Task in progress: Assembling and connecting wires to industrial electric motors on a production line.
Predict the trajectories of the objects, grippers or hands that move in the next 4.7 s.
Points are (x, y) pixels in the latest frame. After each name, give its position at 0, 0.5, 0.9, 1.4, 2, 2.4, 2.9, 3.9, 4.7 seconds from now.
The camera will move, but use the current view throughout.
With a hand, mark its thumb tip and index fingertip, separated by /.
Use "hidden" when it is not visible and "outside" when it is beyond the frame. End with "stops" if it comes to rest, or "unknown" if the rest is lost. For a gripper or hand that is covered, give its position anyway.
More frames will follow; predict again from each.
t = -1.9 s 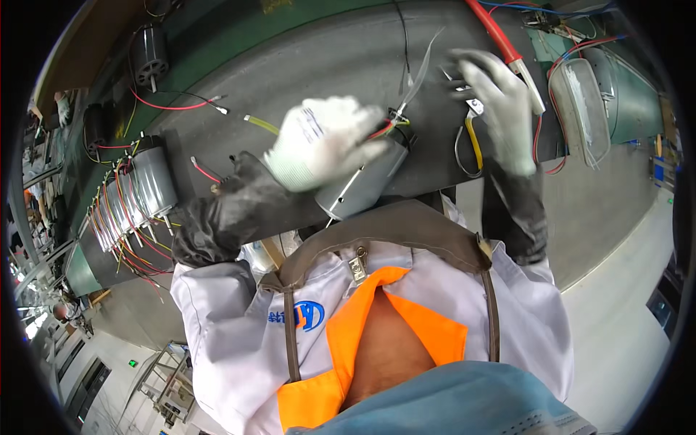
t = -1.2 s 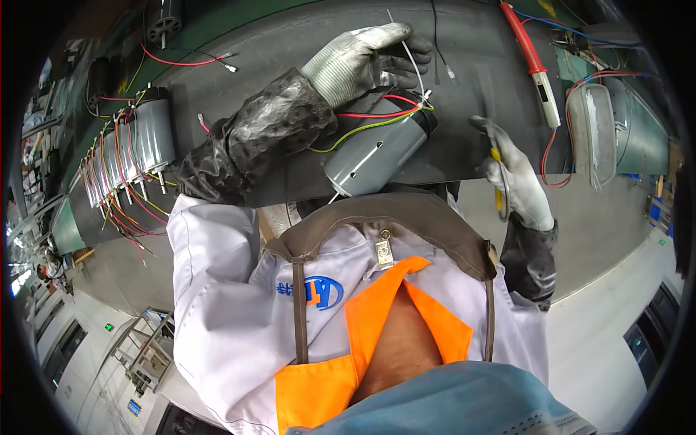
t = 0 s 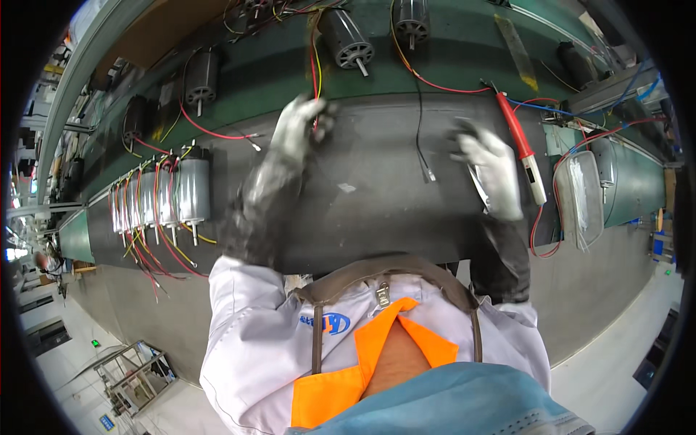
red and white test probe: (524, 147) (524, 147) (524, 147) (524, 147) (524, 147) (524, 147) (524, 147) (433, 96) (535, 132)
blue test lead with black clip: (544, 108) (485, 165) (483, 211) (473, 211) (481, 210) (477, 211) (439, 166) (437, 158) (555, 105)
left hand: (320, 98)/(326, 96) (377, 162)/(392, 169) (392, 141)/(407, 139) (393, 145)/(415, 145) (389, 147)/(412, 144) (387, 149)/(409, 148) (356, 135)/(376, 133) (336, 137)/(358, 124) (265, 130)/(244, 116)
right hand: (465, 135)/(459, 116) (428, 185)/(420, 190) (431, 184)/(427, 143) (422, 174)/(424, 131) (428, 180)/(423, 139) (422, 181)/(418, 138) (463, 164)/(470, 124) (454, 107)/(452, 96) (492, 120)/(498, 100)

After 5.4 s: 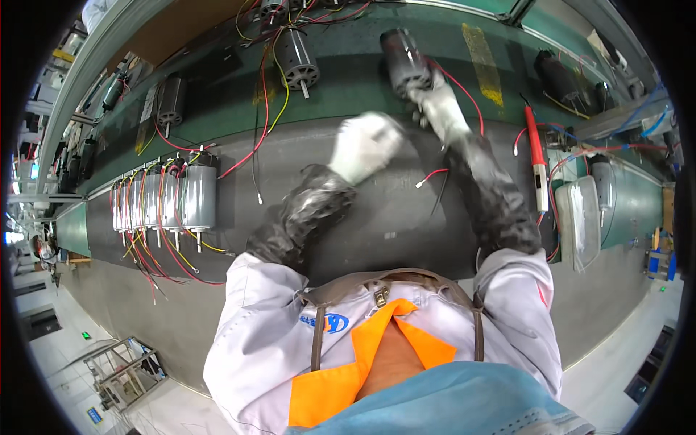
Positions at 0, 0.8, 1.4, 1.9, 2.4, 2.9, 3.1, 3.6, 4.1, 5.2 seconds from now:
grey cylindrical motor with wires: (406, 62) (359, 208) (367, 220) (378, 228) (382, 231) (375, 236) (372, 231) (381, 239) (394, 245) (395, 248)
white cable tie: hidden hidden hidden hidden (540, 217) (363, 208) (361, 208) (400, 178) (417, 187) (432, 199)
left hand: (396, 139)/(396, 131) (343, 164)/(342, 195) (344, 188)/(348, 176) (365, 194)/(357, 191) (375, 188)/(350, 204) (361, 186)/(349, 214) (362, 169)/(361, 191) (385, 187)/(384, 184) (411, 188)/(412, 181) (413, 219)/(417, 207)
right hand: (409, 89)/(418, 71) (310, 278)/(308, 270) (459, 248)/(445, 227) (568, 184)/(571, 180) (578, 194)/(573, 180) (398, 224)/(387, 209) (395, 230)/(383, 214) (418, 180)/(410, 159) (425, 190)/(412, 173) (460, 198)/(445, 201)

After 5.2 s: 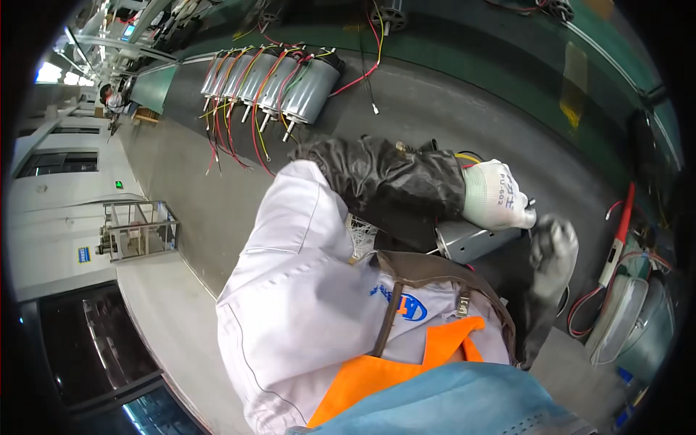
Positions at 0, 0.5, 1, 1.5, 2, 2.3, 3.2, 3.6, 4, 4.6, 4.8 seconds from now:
grey cylindrical motor with wires: (478, 234) (471, 231) (476, 227) (476, 227) (502, 207) (527, 42) stops
yellow-handled scissors: (566, 273) (566, 273) (546, 293) (537, 257) (574, 247) stops
red and white test probe: (621, 235) (621, 235) (621, 235) (621, 235) (621, 235) (621, 235) (621, 235) (621, 235) (621, 235) (561, 135) (555, 131)
blue test lead with black clip: (653, 229) (653, 229) (653, 229) (653, 229) (653, 229) (653, 229) (567, 261) (561, 246) (551, 215) stops
white cable tie: (532, 212) (556, 205) (543, 191) (538, 182) (526, 182) hidden hidden hidden hidden hidden hidden
left hand: (508, 219)/(516, 211) (502, 218)/(509, 202) (554, 181)/(550, 191) (548, 155)/(543, 175) (495, 219)/(511, 178) (513, 55)/(513, 60) (527, 138)/(537, 149) (529, 144)/(539, 157) (517, 138)/(535, 153) (508, 138)/(525, 144) (510, 138)/(527, 146)
right hand: (557, 225)/(543, 220) (593, 230)/(597, 212) (532, 318)/(560, 304) (518, 281)/(532, 260) (503, 211)/(497, 213) (545, 158)/(550, 141) (545, 212)/(553, 175) (537, 193)/(550, 158) (557, 202)/(580, 171) (578, 168)/(584, 146) (564, 153)/(566, 138)

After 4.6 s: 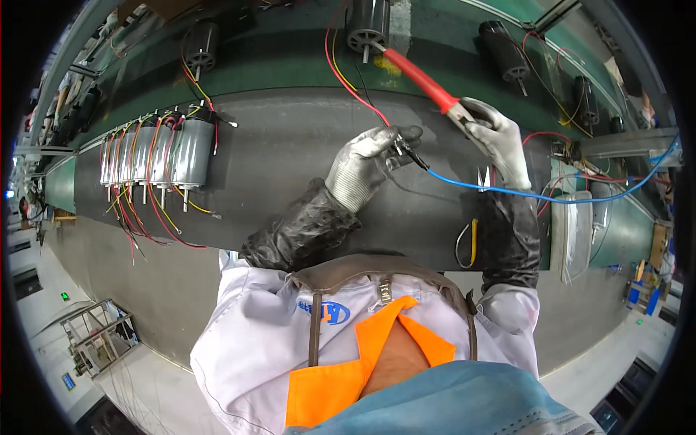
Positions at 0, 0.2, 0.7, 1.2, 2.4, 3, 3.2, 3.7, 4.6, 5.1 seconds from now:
grey cylindrical motor with wires: (503, 51) (503, 51) (503, 51) (503, 51) (384, 197) (353, 190) (370, 207) (371, 215) (364, 225) (378, 227)
red and white test probe: (444, 100) (437, 98) (535, 164) (536, 180) stops
blue test lead with black clip: (457, 183) (460, 184) (461, 172) (564, 172) stops
white cable tie: hidden hidden hidden hidden hidden hidden hidden hidden (376, 155) (405, 164)
left hand: (385, 132)/(405, 129) (388, 131)/(409, 130) (386, 119)/(406, 128) (256, 79)/(245, 78) (359, 142)/(351, 147) (340, 138)/(329, 149) (360, 154)/(347, 159) (357, 158)/(333, 184) (365, 162)/(365, 166) (392, 172)/(391, 169)
right hand: (471, 125)/(471, 101) (453, 116)/(450, 100) (520, 200)/(534, 171) (510, 162)/(507, 145) (418, 211)/(413, 191) (564, 212)/(565, 203) (566, 203)/(569, 199) (585, 210)/(585, 200) (390, 187)/(385, 168) (420, 167)/(420, 138)

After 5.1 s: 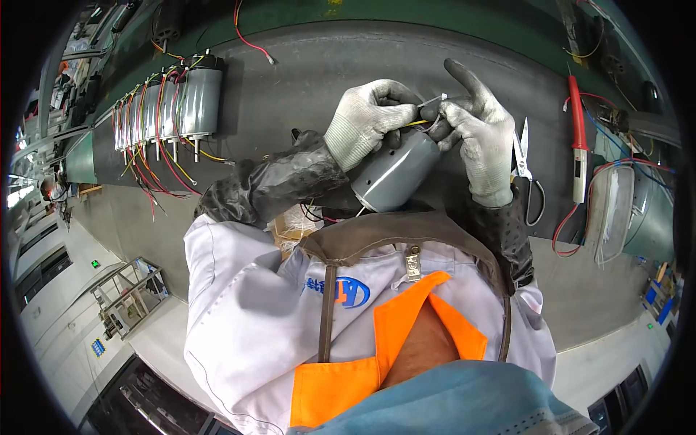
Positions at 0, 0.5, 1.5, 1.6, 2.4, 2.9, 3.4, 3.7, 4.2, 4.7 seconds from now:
grey cylindrical motor with wires: (399, 169) (408, 170) (427, 174) (426, 175) (402, 193) (408, 174) (408, 174) (408, 174) (453, 53) outside
yellow-handled scissors: (523, 171) (523, 171) (523, 171) (523, 171) (523, 171) (515, 203) (482, 188) (516, 181) (531, 163) (531, 163)
blue test lead with black clip: (609, 133) (609, 133) (609, 133) (609, 133) (609, 133) (609, 133) (609, 133) (609, 133) (609, 133) (634, 155)
white cable tie: (432, 100) (452, 103) (469, 127) (471, 120) (459, 144) (501, 113) (465, 100) (371, 162) (360, 86) (354, 49)
left hand: (416, 107)/(416, 106) (433, 109)/(432, 106) (434, 128)/(441, 109) (435, 131)/(439, 112) (426, 171)/(442, 155) (474, 151)/(484, 135) (468, 74)/(477, 91) (356, 138)/(403, 165) (438, 34)/outside (401, 93)/(412, 97)
right hand: (449, 103)/(448, 72) (467, 114)/(466, 80) (488, 127)/(481, 122) (496, 116)/(493, 111) (487, 93)/(464, 96) (498, 231)/(524, 207) (476, 206)/(488, 166) (493, 197)/(510, 172) (472, 54)/(468, 46) (628, 158)/(628, 147)

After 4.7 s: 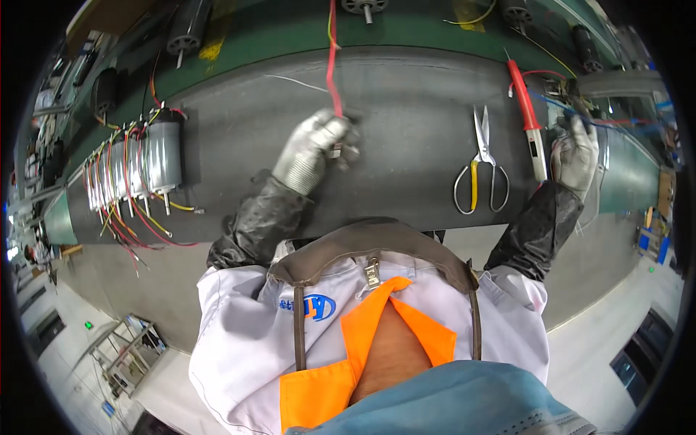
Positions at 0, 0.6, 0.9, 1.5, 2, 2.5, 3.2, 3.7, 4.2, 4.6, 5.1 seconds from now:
grey cylindrical motor with wires: (517, 11) (517, 11) (517, 11) (517, 11) (517, 11) (517, 11) (517, 11) (517, 11) (519, 12) (417, 138) (349, 160)
red and white test probe: (531, 122) (531, 122) (531, 122) (531, 122) (495, 94) (406, 55) (548, 138) stops
blue test lead with black clip: (587, 117) (467, 195) (460, 192) (460, 171) (446, 139) (451, 136) (523, 198) (570, 92) stops
left hand: (341, 120)/(353, 120) (380, 97)/(391, 108) (384, 90)/(396, 108) (390, 106)/(404, 115) (349, 96)/(369, 95) (351, 97)/(371, 97) (329, 83)/(324, 98) (303, 101)/(298, 72) (315, 126)/(322, 112) (395, 72)/(401, 53) (296, 101)/(298, 98)
right hand: (581, 122)/(579, 111) (414, 179)/(406, 161) (406, 170)/(400, 147) (403, 138)/(417, 94) (505, 122)/(516, 96) (427, 69)/(425, 55) (485, 178)/(464, 155) (482, 26)/(492, 1) (470, 19)/(473, 14) (397, 183)/(397, 157) (388, 126)/(387, 105)

